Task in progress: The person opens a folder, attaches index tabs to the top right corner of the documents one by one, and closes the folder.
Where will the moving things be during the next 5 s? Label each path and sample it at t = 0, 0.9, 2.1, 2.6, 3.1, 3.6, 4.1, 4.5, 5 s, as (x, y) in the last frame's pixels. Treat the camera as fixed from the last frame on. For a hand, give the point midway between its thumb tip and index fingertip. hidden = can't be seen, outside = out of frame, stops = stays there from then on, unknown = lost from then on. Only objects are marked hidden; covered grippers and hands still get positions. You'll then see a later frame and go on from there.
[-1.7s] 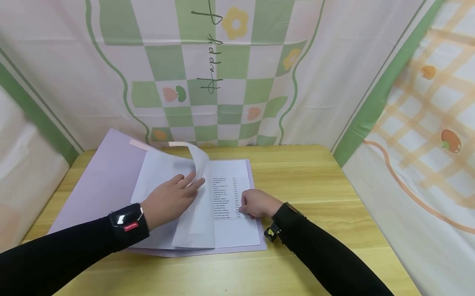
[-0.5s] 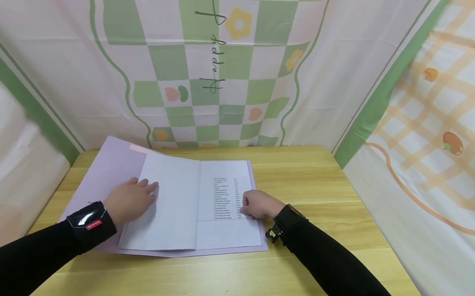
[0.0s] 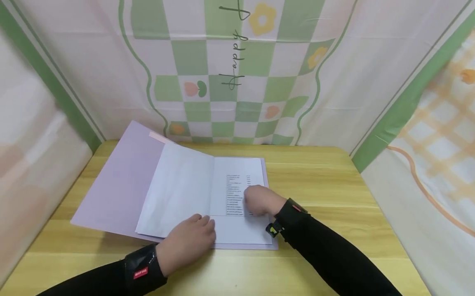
pink index tab pad: hidden (311, 237) (311, 237) (311, 237) (311, 237) (317, 244) (306, 232) (288, 235) (271, 247)
left hand: (210, 238) (212, 245) (211, 247) (212, 247) (211, 244) (209, 246) (214, 246) (245, 241) (264, 225)
right hand: (254, 208) (215, 202) (221, 161) (251, 179) (319, 232) (326, 246) (306, 224) (285, 221) (271, 226)

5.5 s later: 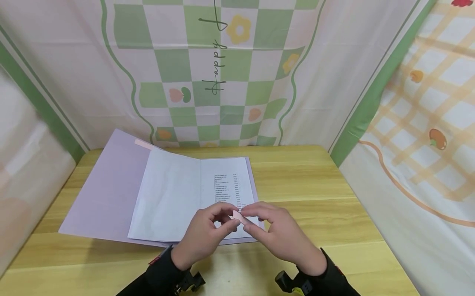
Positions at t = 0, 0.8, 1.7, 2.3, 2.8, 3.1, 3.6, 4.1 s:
pink index tab pad: (240, 218) (240, 216) (240, 219) (238, 221) (245, 221) (262, 226) (284, 232) (300, 221)
single pink index tab: hidden hidden hidden (244, 216) (259, 205) (271, 200) (277, 200) (282, 196)
left hand: (249, 220) (247, 219) (246, 221) (243, 218) (247, 221) (273, 230) (288, 256) (299, 242)
right hand: (249, 222) (251, 221) (254, 225) (257, 221) (272, 210) (284, 203) (290, 203) (291, 198)

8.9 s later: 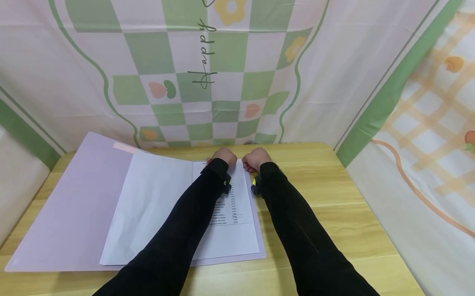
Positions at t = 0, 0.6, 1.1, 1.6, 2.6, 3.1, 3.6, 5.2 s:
purple folder: (73, 209) (73, 209) (73, 209) (73, 209) (73, 209) (73, 208) (78, 205) (105, 206)
single pink index tab: (240, 161) (238, 161) (251, 175) stops
left hand: (239, 161) (237, 162) (240, 177) (243, 223) unknown
right hand: (251, 164) (255, 164) (264, 164) (272, 189) (259, 196) (179, 210) (140, 242) (185, 205)

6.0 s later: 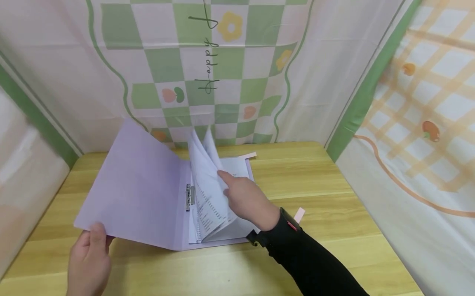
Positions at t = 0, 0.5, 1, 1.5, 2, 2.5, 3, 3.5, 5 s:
purple folder: (140, 191) (140, 190) (140, 191) (141, 189) (140, 189) (139, 191) (140, 190) (140, 190) (215, 185)
white printed document pages: (210, 191) (221, 193) (220, 198) (220, 201) (219, 200) (220, 198) (219, 201) (220, 201) (250, 205)
left hand: (115, 225) (113, 224) (112, 221) (113, 223) (112, 220) (109, 220) (111, 219) (112, 220) (212, 225)
right hand: (229, 183) (252, 199) (258, 211) (258, 214) (244, 205) (245, 197) (245, 200) (250, 196) (270, 204)

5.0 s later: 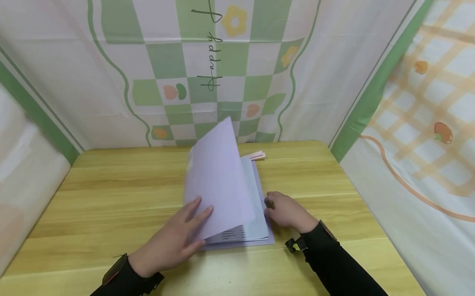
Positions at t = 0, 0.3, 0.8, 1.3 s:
purple folder: (217, 185) (226, 192) (226, 198) (224, 198)
right hand: (274, 205) (280, 201) (261, 209) unknown

